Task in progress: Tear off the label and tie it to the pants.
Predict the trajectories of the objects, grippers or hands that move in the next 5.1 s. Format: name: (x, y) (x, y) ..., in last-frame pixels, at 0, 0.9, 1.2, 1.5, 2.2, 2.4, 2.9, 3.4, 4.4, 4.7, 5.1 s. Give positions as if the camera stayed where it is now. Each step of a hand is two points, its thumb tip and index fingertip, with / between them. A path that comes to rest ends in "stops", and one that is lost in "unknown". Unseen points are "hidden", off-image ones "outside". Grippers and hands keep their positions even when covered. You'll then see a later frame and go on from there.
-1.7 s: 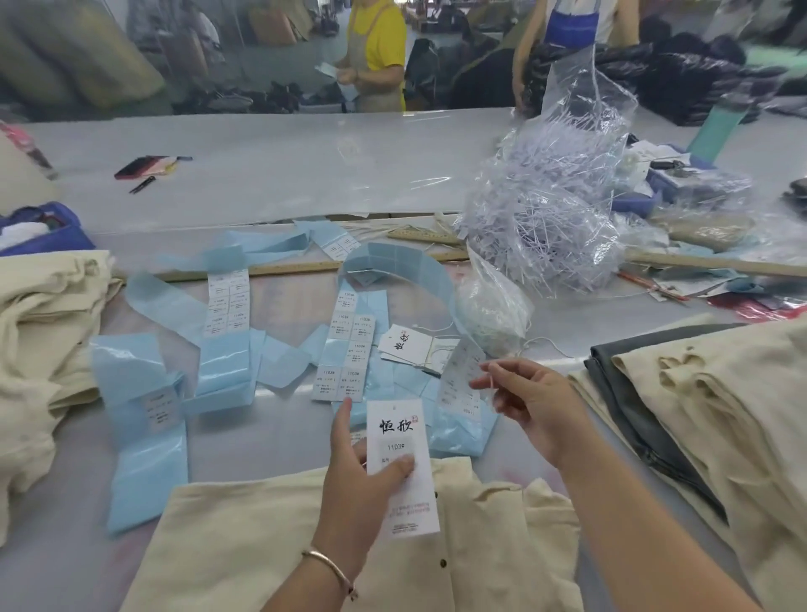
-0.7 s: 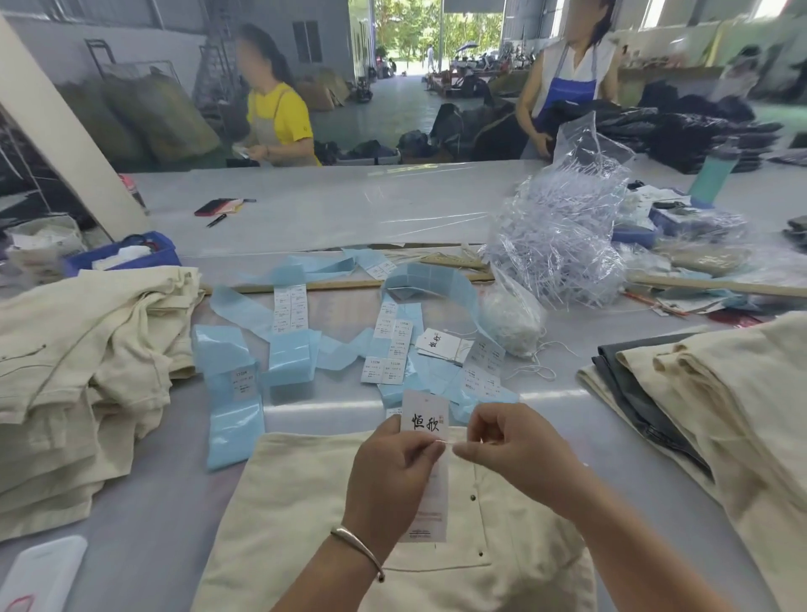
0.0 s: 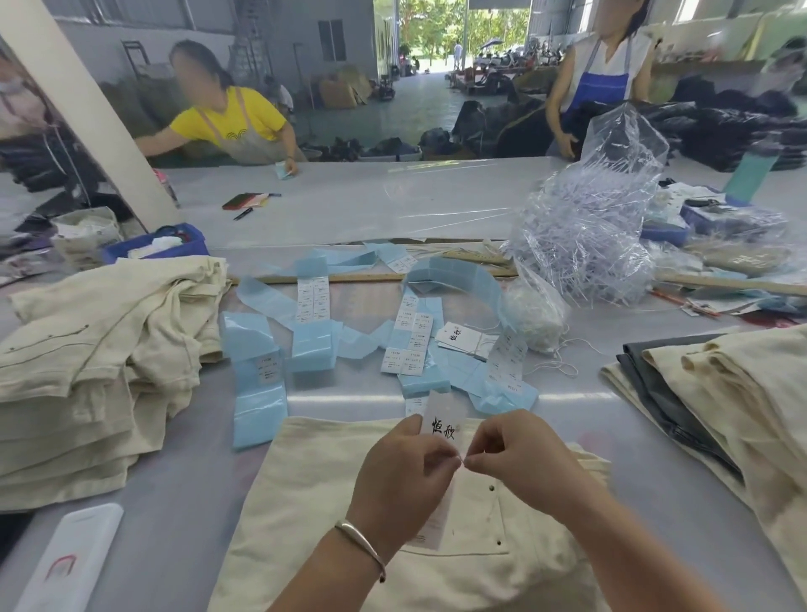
white printed hang tag: (436, 469) (464, 512) (485, 524) (496, 531) (536, 538) (565, 549) (630, 540) (649, 570) stops
beige pants: (403, 536) (403, 536) (403, 536) (403, 536) (403, 536) (402, 511) (401, 513) (388, 518) (392, 489) (391, 488) (402, 486)
thin white tag string: (460, 459) (503, 431) (528, 439) (554, 447) (624, 468) (656, 485) (634, 465) (539, 500) (529, 433) (522, 435) (532, 429)
left hand: (461, 452)/(460, 447) (520, 478)/(495, 397) (499, 435)/(520, 414) (506, 439)/(531, 450) (667, 490)/(657, 483) (667, 494)/(664, 495) (638, 472)/(648, 475) (549, 510)/(531, 464) (520, 432)/(533, 433) (528, 433)/(532, 433) (519, 416)/(524, 423)
right hand: (461, 458)/(470, 464) (505, 422)/(512, 432) (522, 433)/(534, 446) (541, 440)/(549, 451) (632, 476)/(654, 493) (676, 492)/(687, 498) (650, 483)/(653, 489) (554, 492)/(550, 491) (542, 423)/(538, 436) (537, 430)/(537, 446) (557, 440)/(550, 430)

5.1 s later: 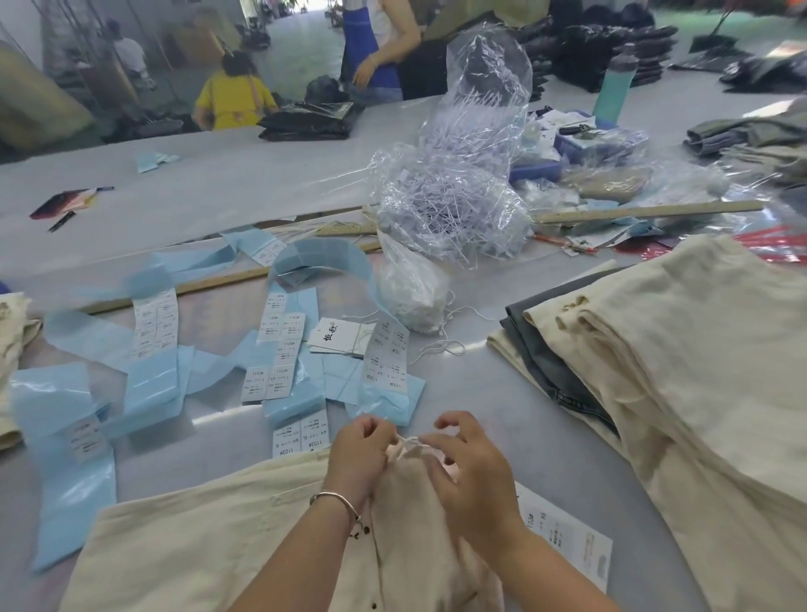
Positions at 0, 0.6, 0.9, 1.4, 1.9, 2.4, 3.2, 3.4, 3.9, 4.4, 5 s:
white printed hang tag: (564, 536) (565, 527) (556, 519) (466, 470) (478, 482) (467, 485) (510, 456) (510, 456) (510, 456) hidden hidden
beige pants: (284, 536) (299, 545) (293, 550) (287, 569) (287, 569) (287, 569) (287, 569) (287, 569) (277, 611) outside outside
thin white tag string: (409, 442) (463, 479) (463, 472) (464, 447) (463, 445) (457, 448) (427, 456) (420, 458) hidden hidden hidden
left hand: (393, 430)/(395, 441) (448, 467)/(453, 460) (448, 465)/(453, 469) (449, 431)/(453, 439) (464, 443)/(464, 445) (460, 450)/(458, 453) (373, 476)/(367, 473) (239, 577)/(238, 577) outside (125, 526)/(161, 498) outside
right hand: (430, 455)/(420, 447) (477, 495)/(482, 492) (481, 470)/(480, 481) (477, 448)/(478, 456) (466, 445)/(462, 445) (465, 446)/(464, 454) (434, 479)/(401, 464) (333, 532)/(307, 474) (304, 538)/(312, 478) (356, 568)/(425, 481) unknown

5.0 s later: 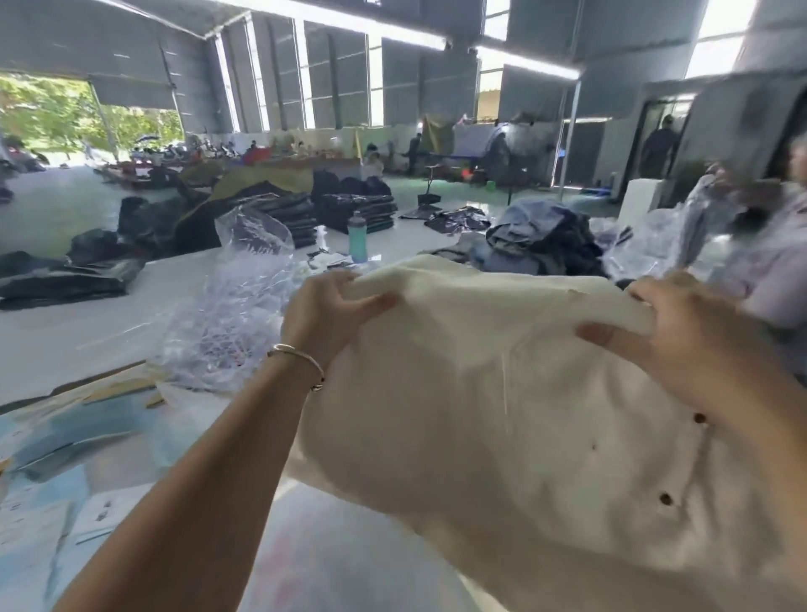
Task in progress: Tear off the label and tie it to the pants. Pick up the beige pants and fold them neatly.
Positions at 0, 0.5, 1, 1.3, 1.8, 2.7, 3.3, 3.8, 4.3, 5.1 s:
beige pants: (530, 416) (534, 413) (433, 413) stops
left hand: (396, 290)/(373, 294) (464, 412)/(457, 408) (377, 441)/(384, 434) outside unknown
right hand: (573, 324)/(626, 314) (505, 420)/(500, 403) (410, 419)/(426, 418) outside unknown

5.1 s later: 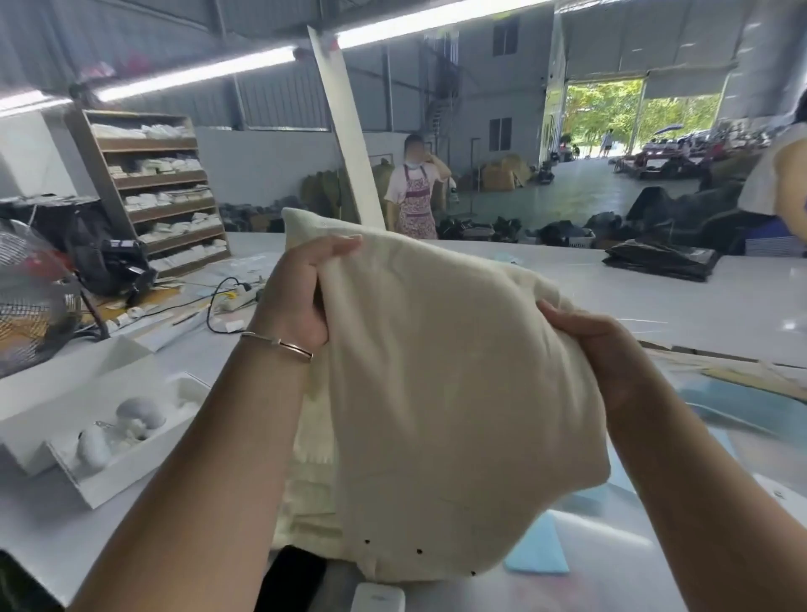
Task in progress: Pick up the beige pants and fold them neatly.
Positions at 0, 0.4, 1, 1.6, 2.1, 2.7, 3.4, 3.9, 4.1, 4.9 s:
beige pants: (448, 397) (650, 375) outside hidden hidden outside outside outside outside outside
left hand: (364, 245)/(368, 247) (697, 148)/(740, 134) unknown
right hand: (531, 310)/(504, 306) outside unknown

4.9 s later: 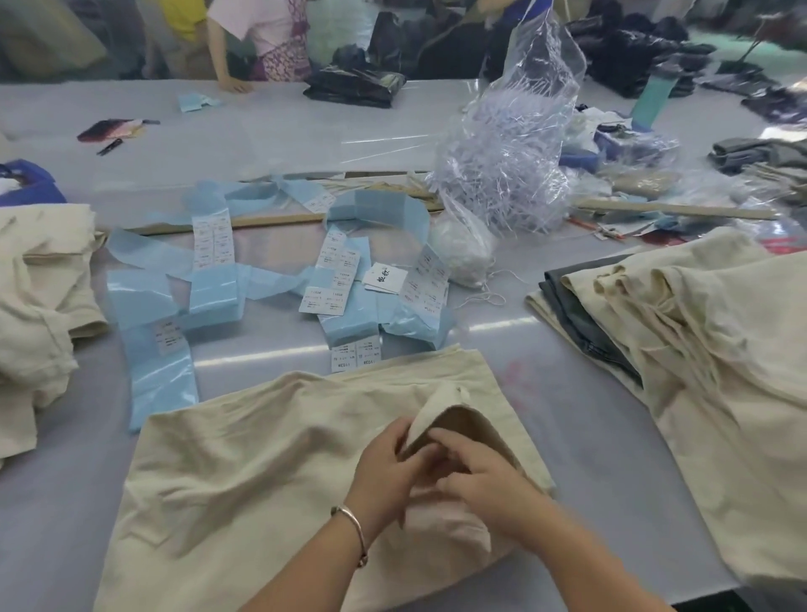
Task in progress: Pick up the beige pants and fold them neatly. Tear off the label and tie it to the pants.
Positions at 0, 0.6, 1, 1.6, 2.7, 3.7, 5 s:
beige pants: (322, 492) (317, 489) (308, 488) (305, 488) (292, 502) (343, 471) (343, 471)
short blue backing strip: (154, 348) (154, 348) (154, 348) (154, 348) (154, 348) (154, 348) (173, 358)
left hand: (440, 446)/(439, 436) (461, 391)/(458, 430) (432, 379)/(420, 424) (425, 383)/(395, 418) (525, 435)/(505, 424) (115, 406)/(123, 404) (139, 320)/(112, 308)
right hand: (437, 482)/(412, 436) (470, 418)/(481, 435) (508, 483)/(481, 454) (518, 432)/(521, 438) (505, 410)/(489, 378) (211, 378)/(194, 381) (150, 323)/(155, 314)

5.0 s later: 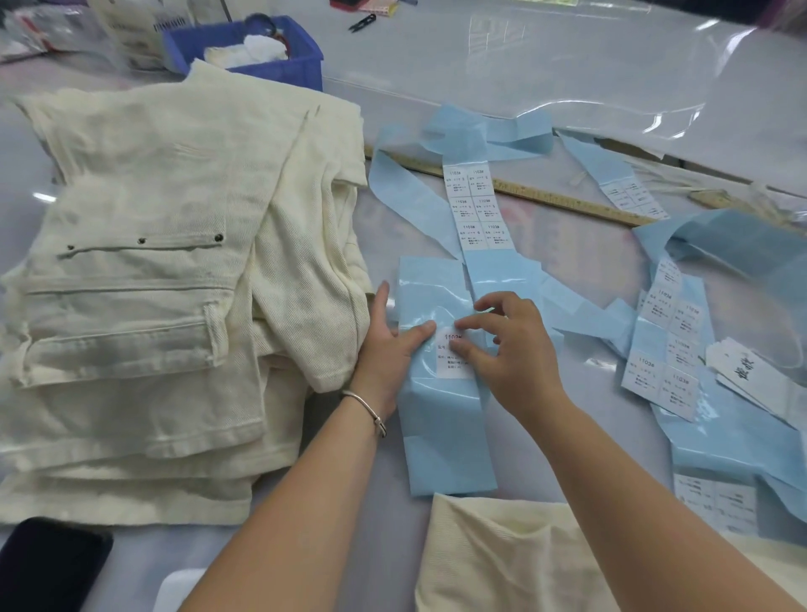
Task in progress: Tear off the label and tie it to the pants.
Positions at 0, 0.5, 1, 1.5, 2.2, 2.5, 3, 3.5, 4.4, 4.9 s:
small white sticker label: (453, 353) (449, 358) (446, 359) (568, 334) outside outside outside (768, 477) (760, 466) (751, 489)
left hand: (434, 322)/(392, 281) (433, 327)/(401, 285) (431, 326)/(397, 287) (423, 309)/(401, 291) outside outside outside (783, 503)/(801, 505) (771, 487)/(793, 494) (766, 512)/(788, 521)
right hand: (452, 336)/(456, 322) (447, 339)/(454, 330) (460, 339)/(456, 338) (660, 357)/(621, 328) outside outside outside/(796, 383) (744, 376)/(764, 369) (741, 389)/(748, 383) (739, 382)/(753, 366)

